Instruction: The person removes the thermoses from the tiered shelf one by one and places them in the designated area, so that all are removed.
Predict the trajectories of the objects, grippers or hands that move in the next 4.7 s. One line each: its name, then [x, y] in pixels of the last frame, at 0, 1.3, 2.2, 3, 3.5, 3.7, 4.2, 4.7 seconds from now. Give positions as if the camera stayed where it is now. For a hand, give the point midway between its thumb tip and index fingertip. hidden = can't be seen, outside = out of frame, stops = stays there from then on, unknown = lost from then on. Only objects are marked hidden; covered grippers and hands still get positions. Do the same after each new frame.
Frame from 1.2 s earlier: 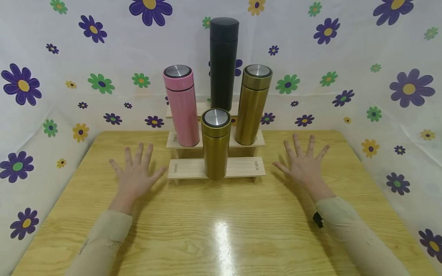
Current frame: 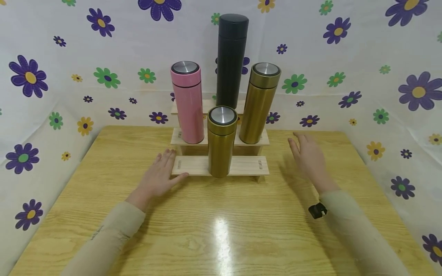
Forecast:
black thermos: [231, 61] [231, 61] [229, 62] [242, 58] [279, 51] [293, 62] [312, 92] [322, 113]
right hand: [290, 136] [250, 25] [221, 26] [235, 21] [276, 16] [290, 24] [317, 58] [326, 84]

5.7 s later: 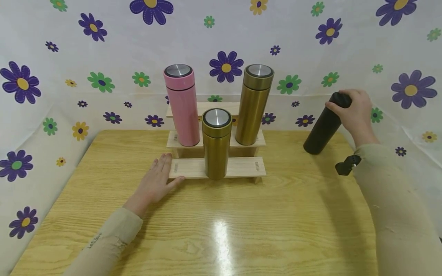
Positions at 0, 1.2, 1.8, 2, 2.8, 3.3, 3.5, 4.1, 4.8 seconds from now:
black thermos: [326, 124] [328, 124] [328, 124] [328, 124] [336, 117] stops
gold thermos with steel lid: [253, 106] [253, 106] [253, 106] [253, 106] [253, 106] [253, 106] [252, 106] [252, 106] [286, 104]
right hand: [333, 97] [334, 99] [334, 99] [334, 98] [275, 71] [249, 73] [247, 73] [249, 75] [285, 71]

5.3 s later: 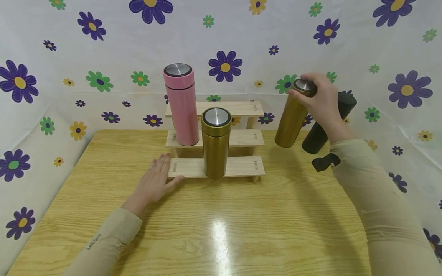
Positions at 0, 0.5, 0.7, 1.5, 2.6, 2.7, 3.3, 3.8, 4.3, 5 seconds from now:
right hand: [294, 85] [294, 92] [294, 93] [295, 98] [295, 97] [292, 94] [238, 108] [216, 120] [211, 124] [216, 126]

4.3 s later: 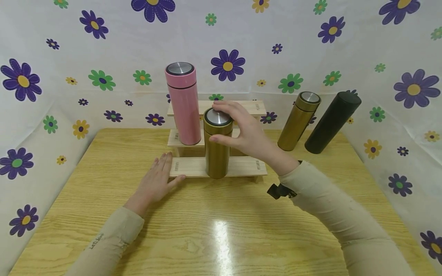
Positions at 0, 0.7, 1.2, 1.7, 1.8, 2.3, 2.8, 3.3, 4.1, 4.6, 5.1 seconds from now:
gold thermos with steel lid: [218, 145] [220, 146] [244, 145] [275, 145] [282, 145] [309, 147] [326, 148] [336, 148] [339, 149] stops
right hand: [213, 123] [218, 125] [244, 122] [279, 121] [287, 121] [316, 121] [337, 120] [345, 121] [350, 125] [350, 125] [338, 115]

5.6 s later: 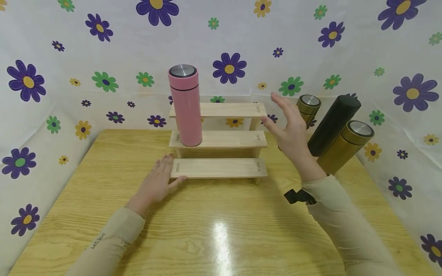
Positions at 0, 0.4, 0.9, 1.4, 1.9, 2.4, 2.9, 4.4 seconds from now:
pink thermos: [187, 107] [187, 107] [187, 107] [187, 107] [189, 109] [211, 112] [253, 120] [303, 143]
right hand: [266, 107] [218, 92] [182, 77] [175, 78] [180, 84] [204, 89] [254, 98] [311, 121]

